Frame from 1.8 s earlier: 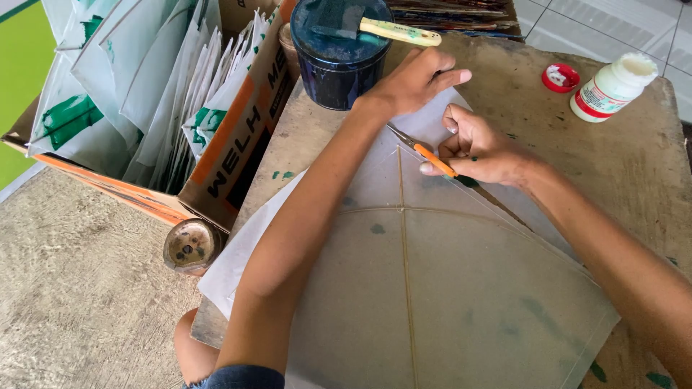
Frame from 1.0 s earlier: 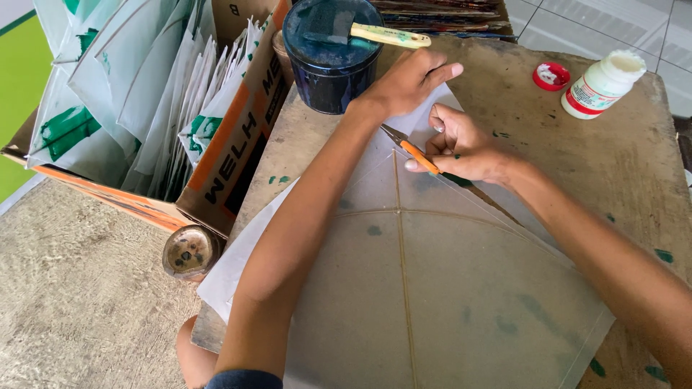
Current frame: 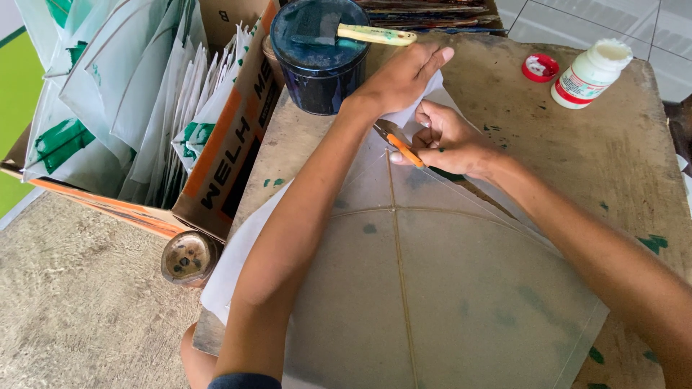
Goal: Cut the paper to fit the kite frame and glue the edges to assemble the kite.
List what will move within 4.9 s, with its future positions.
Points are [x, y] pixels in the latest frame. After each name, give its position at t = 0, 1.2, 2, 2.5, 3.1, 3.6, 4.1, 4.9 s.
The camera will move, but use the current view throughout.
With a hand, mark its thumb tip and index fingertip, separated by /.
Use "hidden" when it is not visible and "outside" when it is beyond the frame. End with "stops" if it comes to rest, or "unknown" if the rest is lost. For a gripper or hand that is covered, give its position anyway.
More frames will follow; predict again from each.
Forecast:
orange-handled scissors: [398, 145] [565, 150] outside outside outside outside outside [543, 155]
white paper kite with bamboo frame: [405, 276] [428, 302] [428, 302] [428, 302] [428, 302] [428, 302] [428, 302] [405, 315]
white paper offcut strip: [419, 102] [517, 131] [663, 176] outside [687, 204] [675, 152] [645, 142] [688, 170]
left hand: [452, 51]/[427, 75] [513, 117]/[526, 98] outside outside outside outside outside/[677, 206] [436, 187]/[431, 177]
right hand: [393, 162]/[420, 134] [558, 183]/[548, 139] outside outside outside outside outside [527, 172]/[535, 157]

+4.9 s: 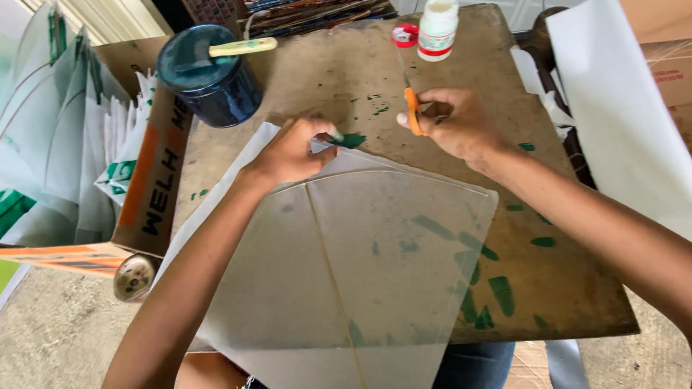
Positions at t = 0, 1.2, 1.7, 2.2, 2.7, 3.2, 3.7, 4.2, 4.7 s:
orange-handled scissors: [411, 97] [435, 103] [448, 99] [434, 106] [431, 110] stops
white paper kite with bamboo frame: [330, 259] [343, 238] [349, 228] [320, 236] [330, 237] [340, 232] [330, 234] [321, 232] [328, 220]
left hand: [339, 150]/[334, 144] [376, 176]/[390, 181] [395, 188]/[410, 201] [369, 190]/[378, 204] [388, 193]/[393, 206] [405, 189]/[405, 201] [389, 193]/[390, 203] [376, 187]/[388, 203] [403, 126]/[414, 121]
right hand: [402, 115]/[409, 102] [430, 129]/[436, 105] [453, 120]/[450, 102] [434, 129]/[439, 109] [441, 132]/[434, 113] [448, 130]/[434, 113] [449, 133]/[433, 119] [437, 134]/[435, 115] [445, 135]/[447, 111]

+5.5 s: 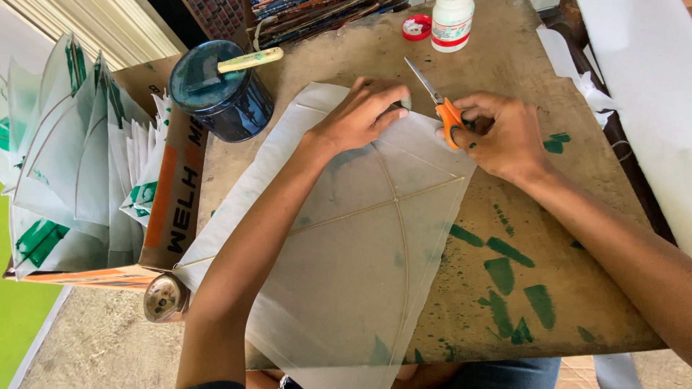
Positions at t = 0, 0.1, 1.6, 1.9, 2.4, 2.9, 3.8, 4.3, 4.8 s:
orange-handled scissors: [442, 106] [442, 103] [442, 101] [444, 102] [446, 99] [448, 97] stops
left hand: [401, 110]/[413, 95] [398, 107]/[412, 90] [390, 79]/[374, 95] [375, 74]/[355, 93] [361, 74]/[340, 89] [346, 63]/[325, 80] [325, 52]/[306, 75] [392, 69]/[379, 85] [430, 112]/[421, 113]

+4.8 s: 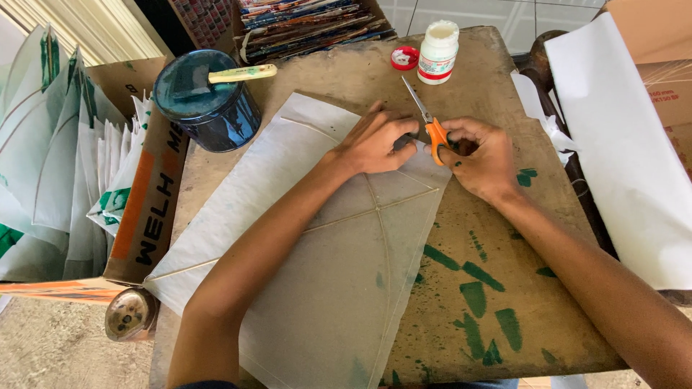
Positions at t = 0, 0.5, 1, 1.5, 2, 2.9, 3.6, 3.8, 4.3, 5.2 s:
orange-handled scissors: [431, 124] [463, 121] [486, 168] [499, 194] [478, 205] [468, 195] stops
left hand: [415, 141]/[407, 141] [430, 149]/[426, 148] [434, 157]/[440, 145] [439, 153]/[432, 151] [442, 150]/[434, 151] stops
right hand: [436, 149]/[439, 124] [457, 144]/[461, 131] [484, 182]/[483, 189] [504, 215]/[507, 213] [483, 223]/[479, 227] [474, 217]/[469, 217] [476, 218]/[476, 221] [476, 215]/[476, 221] [475, 216]/[475, 221] [478, 217]/[481, 225]

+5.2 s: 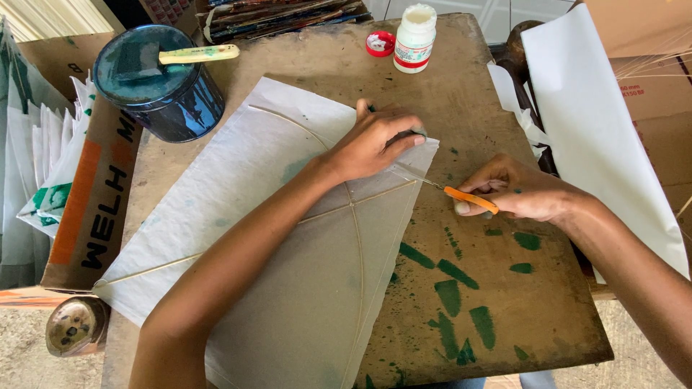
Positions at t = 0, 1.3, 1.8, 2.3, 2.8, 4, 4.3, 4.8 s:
right hand: [456, 213]/[459, 221] [453, 212]/[450, 214] [448, 210]/[448, 213] [450, 211]/[447, 212] [448, 213]/[445, 213] [450, 214]/[453, 220] [442, 209]/[445, 216] [440, 208]/[442, 213]

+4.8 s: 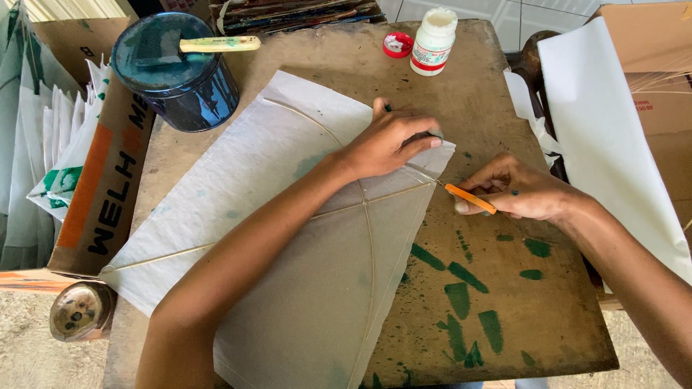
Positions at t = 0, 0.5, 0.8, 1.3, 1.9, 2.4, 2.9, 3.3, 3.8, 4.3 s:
orange-handled scissors: [451, 188] [451, 188] [448, 187] [446, 186] [445, 185] [443, 184] [443, 184] [444, 184] [442, 182] [437, 179]
left hand: [438, 140]/[430, 143] [439, 139]/[427, 144] [439, 140]/[428, 145] [438, 140]/[428, 145] [438, 141]/[427, 145] [438, 140]/[426, 147] [438, 139]/[426, 143] [413, 124]/[407, 127] stops
right hand: [455, 210]/[454, 216] [455, 209]/[456, 217] [453, 210]/[454, 215] [452, 210]/[450, 213] [451, 208]/[450, 212] [449, 206]/[450, 212] [450, 207]/[447, 212] [451, 209]/[444, 208] [449, 205]/[448, 210] [443, 200]/[445, 205]

